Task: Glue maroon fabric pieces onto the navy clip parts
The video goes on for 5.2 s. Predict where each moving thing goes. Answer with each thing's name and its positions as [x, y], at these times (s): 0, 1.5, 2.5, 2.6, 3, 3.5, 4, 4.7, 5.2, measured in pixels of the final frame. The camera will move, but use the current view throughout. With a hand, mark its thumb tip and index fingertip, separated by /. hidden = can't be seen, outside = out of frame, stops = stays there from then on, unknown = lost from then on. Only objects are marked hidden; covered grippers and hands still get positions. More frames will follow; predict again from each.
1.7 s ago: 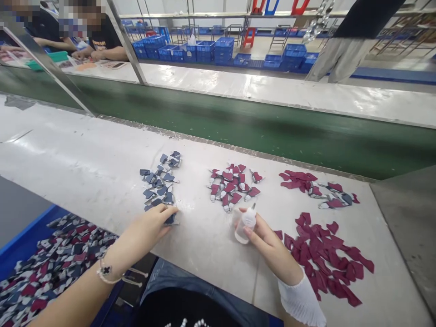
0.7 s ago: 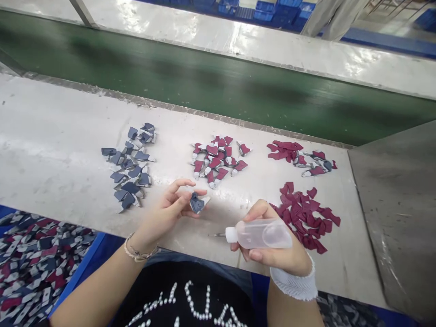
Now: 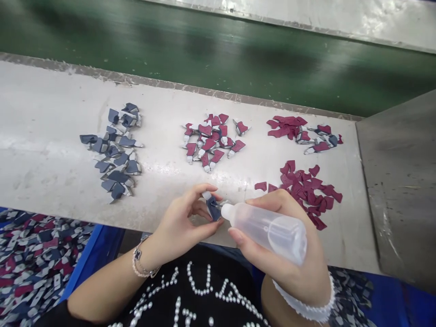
translucent glue bottle: [267, 230] [260, 236] [263, 251] [263, 250] [263, 252] [272, 245] [276, 245] [235, 179] [226, 181]
navy and grey clip part: [213, 207] [214, 207] [216, 210] [215, 209] [214, 209] [215, 210] [215, 211] [190, 210] [194, 209]
left hand: [223, 225]/[219, 191] [221, 226]/[220, 194] [217, 225]/[221, 194] [217, 224]/[220, 194] [216, 222]/[218, 194] [219, 224]/[218, 193] [219, 223]/[219, 195] [205, 223]/[189, 205] [202, 219]/[195, 204]
right hand: [230, 229]/[250, 219] [224, 234]/[238, 224] [227, 247]/[238, 243] [230, 245]/[239, 241] [230, 242]/[238, 240] [238, 235]/[246, 235] [239, 233]/[251, 234] [228, 186]/[229, 166] [266, 201]/[266, 195]

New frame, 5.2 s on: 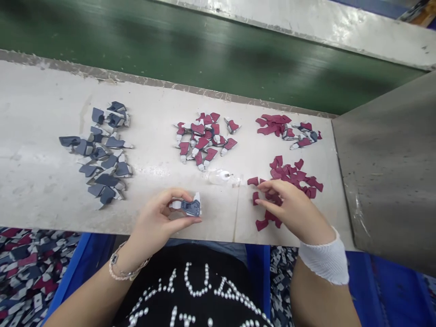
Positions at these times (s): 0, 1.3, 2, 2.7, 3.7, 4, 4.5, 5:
navy and grey clip part: [191, 207] [210, 204] [207, 210] [207, 217] [204, 215] [205, 213] [204, 231] [201, 233]
maroon fabric piece: [255, 197] [212, 214] [211, 210] [210, 221] [203, 222] [205, 220] [205, 238] hidden
left hand: [200, 217]/[192, 203] [210, 215]/[207, 209] [211, 219]/[206, 210] [209, 228]/[206, 218] [210, 224]/[204, 221] [215, 227]/[207, 222] [210, 242]/[202, 239] [202, 255]/[191, 243]
right hand: [259, 195]/[258, 189] [217, 212]/[215, 212] [216, 207]/[220, 212] [216, 210]/[207, 206] [222, 224]/[200, 213] [219, 223]/[201, 216] [205, 240]/[219, 244] [189, 243]/[209, 242]

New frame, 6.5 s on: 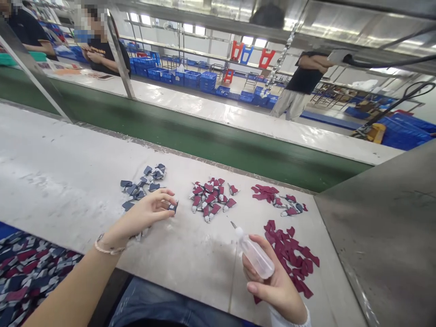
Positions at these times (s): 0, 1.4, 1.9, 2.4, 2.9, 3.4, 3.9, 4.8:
translucent glue bottle: [255, 254] [239, 239] [240, 244] [237, 250] [238, 249] [239, 254] [240, 262] [246, 252]
navy and grey clip part: [173, 207] [211, 242] stops
left hand: [172, 211]/[173, 207] [218, 254]/[209, 230] [217, 257]/[209, 231] [217, 259]/[209, 230] [216, 259]/[211, 229] [210, 262]/[210, 230] [214, 256]/[210, 227] [217, 256]/[211, 227]
right hand: [251, 282]/[247, 238] [219, 239]/[229, 242] [219, 243]/[229, 243] [216, 251]/[224, 246] [217, 251]/[223, 246] [217, 256]/[224, 252] [220, 257]/[227, 255] [224, 249]/[233, 245]

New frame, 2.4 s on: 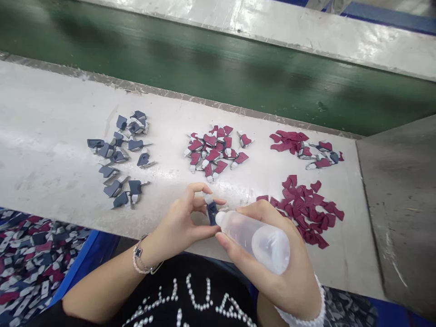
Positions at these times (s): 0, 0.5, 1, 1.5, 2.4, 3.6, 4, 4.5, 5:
translucent glue bottle: [255, 240] [256, 238] [257, 243] [259, 256] [270, 245] [237, 191] [229, 192] stops
navy and grey clip part: [212, 211] [213, 211] [213, 212] [212, 209] [212, 211] [197, 207] [195, 212] [204, 226] [207, 223]
maroon fabric piece: [262, 198] [262, 198] [262, 198] [262, 198] [262, 198] [262, 198] [262, 198] [264, 197] [234, 249]
left hand: [223, 229]/[211, 197] [222, 228]/[213, 197] [215, 229]/[212, 196] [218, 224]/[212, 193] [222, 226]/[212, 193] [203, 217]/[199, 202] [201, 222]/[193, 211] [208, 234]/[203, 224] [212, 233]/[204, 222]
right hand: [220, 234]/[233, 228] [221, 235]/[231, 229] [221, 242]/[233, 236] [226, 244]/[238, 241] [232, 236]/[248, 231] [225, 195]/[227, 176] [262, 202]/[264, 192] [265, 201]/[266, 202] [235, 248]/[233, 245]

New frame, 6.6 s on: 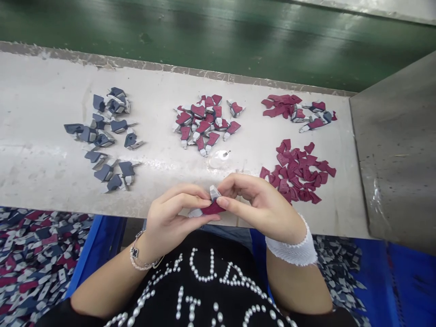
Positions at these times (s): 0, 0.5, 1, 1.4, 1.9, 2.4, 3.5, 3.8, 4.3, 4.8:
translucent glue bottle: [221, 158] [221, 158] [221, 158] [221, 158] [221, 158] [221, 158] [221, 158] [221, 158] [248, 176] [300, 218]
navy and grey clip part: [211, 203] [210, 202] [212, 211] [213, 209] [211, 191] [204, 206] hidden hidden hidden hidden
navy and grey clip part: [131, 140] [131, 140] [131, 140] [131, 140] [131, 140] [131, 140] [131, 140] [140, 144] [160, 153] [190, 199]
maroon fabric piece: [213, 208] [210, 209] [214, 218] [215, 215] [209, 197] [204, 212] hidden hidden hidden hidden
left hand: [216, 217]/[210, 206] [214, 215]/[212, 207] [217, 229]/[212, 213] [217, 225]/[213, 211] [206, 204]/[205, 187] [209, 216]/[200, 213] [184, 131]/[183, 126] [147, 133]/[144, 126] [163, 159]/[158, 129] [207, 216]/[202, 178]
right hand: [215, 198]/[216, 203] [213, 196]/[215, 204] [221, 208]/[215, 211] [221, 205]/[216, 210] [217, 201]/[209, 194] [219, 212]/[205, 211] [228, 189]/[229, 190] [225, 174]/[225, 159] [249, 174]/[245, 150] [295, 203]/[271, 197]

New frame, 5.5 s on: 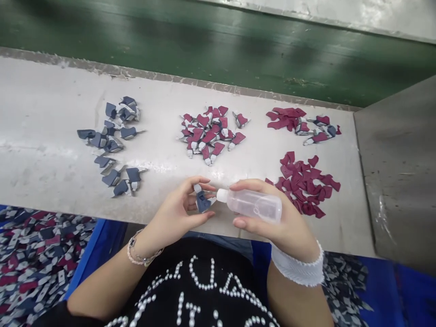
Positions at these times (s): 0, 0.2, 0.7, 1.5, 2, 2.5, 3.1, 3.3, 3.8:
translucent glue bottle: [253, 205] [250, 210] [249, 224] [245, 233] [247, 229] [249, 239] [254, 248] [261, 237] [265, 240]
navy and grey clip part: [202, 201] [203, 200] [206, 210] [206, 208] [207, 209] stops
left hand: [216, 214]/[211, 183] [218, 213]/[210, 185] [216, 223]/[211, 196] [212, 223]/[210, 199] [210, 222]/[212, 198] [212, 221]/[214, 198] [216, 218]/[214, 196] [221, 219]/[215, 198] [223, 221]/[214, 198]
right hand: [232, 223]/[232, 192] [227, 221]/[232, 198] [216, 223]/[233, 214] [212, 230]/[226, 221] [213, 228]/[228, 221] [214, 237]/[230, 231] [221, 239]/[233, 236] [229, 227]/[240, 226] [229, 231]/[244, 228]

